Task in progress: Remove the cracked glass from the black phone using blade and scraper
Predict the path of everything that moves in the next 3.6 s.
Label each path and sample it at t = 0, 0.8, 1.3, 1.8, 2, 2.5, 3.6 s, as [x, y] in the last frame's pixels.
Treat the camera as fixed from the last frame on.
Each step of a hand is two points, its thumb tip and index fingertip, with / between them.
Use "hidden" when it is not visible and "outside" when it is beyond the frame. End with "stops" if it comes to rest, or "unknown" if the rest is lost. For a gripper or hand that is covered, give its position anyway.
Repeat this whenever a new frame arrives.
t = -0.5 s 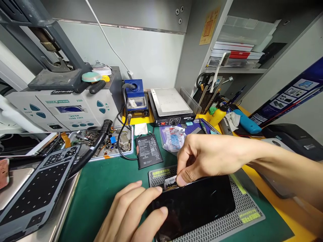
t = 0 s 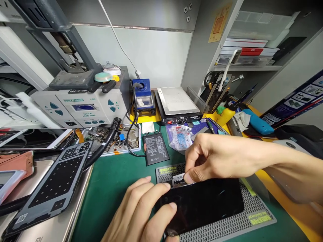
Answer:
black phone with cracked glass: [201, 205] [193, 205] [194, 199] [196, 198] [196, 197] [197, 198] [194, 205]
razor blade: [181, 179] [174, 186] [171, 179] [170, 175] [171, 175] [171, 175] [176, 185]
left hand: [165, 218]/[171, 209] [161, 220]/[167, 216] [157, 222]/[162, 223] [161, 222]/[161, 222] [161, 223]/[160, 226] [162, 223]/[162, 226] [158, 227]/[164, 235]
right hand: [197, 181]/[192, 188] [193, 189]/[186, 194] [181, 181]/[184, 187] [178, 177]/[180, 181] [177, 177]/[181, 180] [181, 175]/[184, 184] [184, 189]/[182, 189]

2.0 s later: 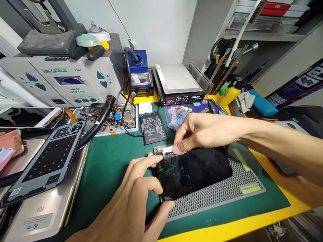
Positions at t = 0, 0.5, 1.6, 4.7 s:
black phone with cracked glass: [194, 172] [196, 172] [193, 178] [195, 191]
razor blade: [170, 152] [170, 152] [173, 160] [178, 154]
left hand: [159, 194]/[158, 197] [160, 194]/[160, 196] [156, 197]/[162, 203] [162, 210]/[173, 159]
right hand: [176, 154]/[180, 157] [181, 152]/[182, 160] [183, 164]/[181, 164] unknown

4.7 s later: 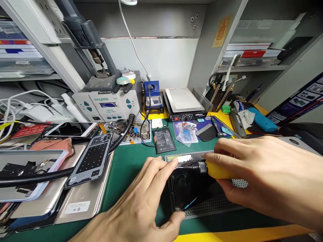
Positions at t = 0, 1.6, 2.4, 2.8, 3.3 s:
black phone with cracked glass: [197, 187] [200, 182] [196, 181] [198, 181] [197, 178]
razor blade: [185, 159] [185, 159] [185, 159] [185, 159] [175, 157]
yellow needle-tip squeeze bottle: hidden [250, 145] [237, 110] [233, 112] [227, 112]
left hand: [172, 204]/[180, 161] [167, 198]/[178, 160] [163, 194]/[170, 158] [167, 198]/[178, 158] [165, 197]/[171, 158]

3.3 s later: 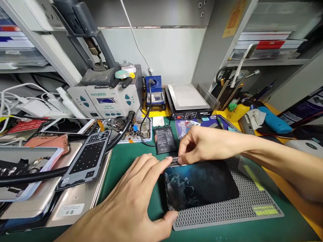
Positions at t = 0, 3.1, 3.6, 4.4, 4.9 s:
right hand: [181, 165]/[182, 166] [186, 165]/[184, 171] [189, 161]/[196, 170] [196, 160]/[199, 170] [192, 162]/[194, 169]

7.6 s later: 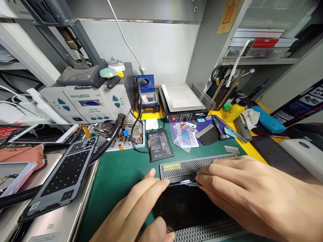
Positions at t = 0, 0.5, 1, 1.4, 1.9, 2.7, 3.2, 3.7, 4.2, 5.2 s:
black phone with cracked glass: hidden [197, 206] [196, 207] [198, 206] [199, 204] [203, 209] [206, 212] [220, 224] [228, 225] [242, 235]
razor blade: [187, 182] [187, 183] [187, 184] [187, 185] [189, 178] [190, 181] [192, 189] [207, 184] [219, 189] [235, 197]
yellow needle-tip squeeze bottle: [234, 112] [234, 112] [234, 112] [234, 112] [234, 112] [234, 112] [234, 112] [237, 112] [271, 160] outside

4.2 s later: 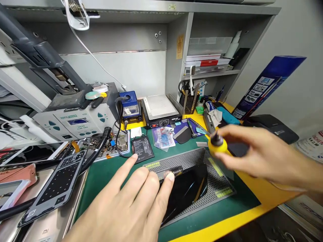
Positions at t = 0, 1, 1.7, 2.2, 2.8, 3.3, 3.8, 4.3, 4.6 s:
black phone with cracked glass: [179, 192] [182, 193] [185, 193] [182, 195] [178, 197] [177, 192] [174, 186] stops
razor blade: [176, 171] [181, 172] [182, 172] [180, 173] [172, 170] [171, 167] [164, 167] stops
yellow needle-tip squeeze bottle: [218, 146] [237, 179] [244, 178] [216, 134] [203, 113] stops
left hand: [155, 210]/[171, 182] [159, 203]/[175, 181] [159, 205]/[176, 181] [156, 207]/[177, 182] [158, 212]/[169, 179] [152, 214]/[165, 176] [145, 199]/[158, 172] [150, 201]/[158, 177] [149, 198]/[157, 175]
right hand: [216, 152]/[214, 143] [242, 176]/[219, 170] [245, 179]/[222, 172] unknown

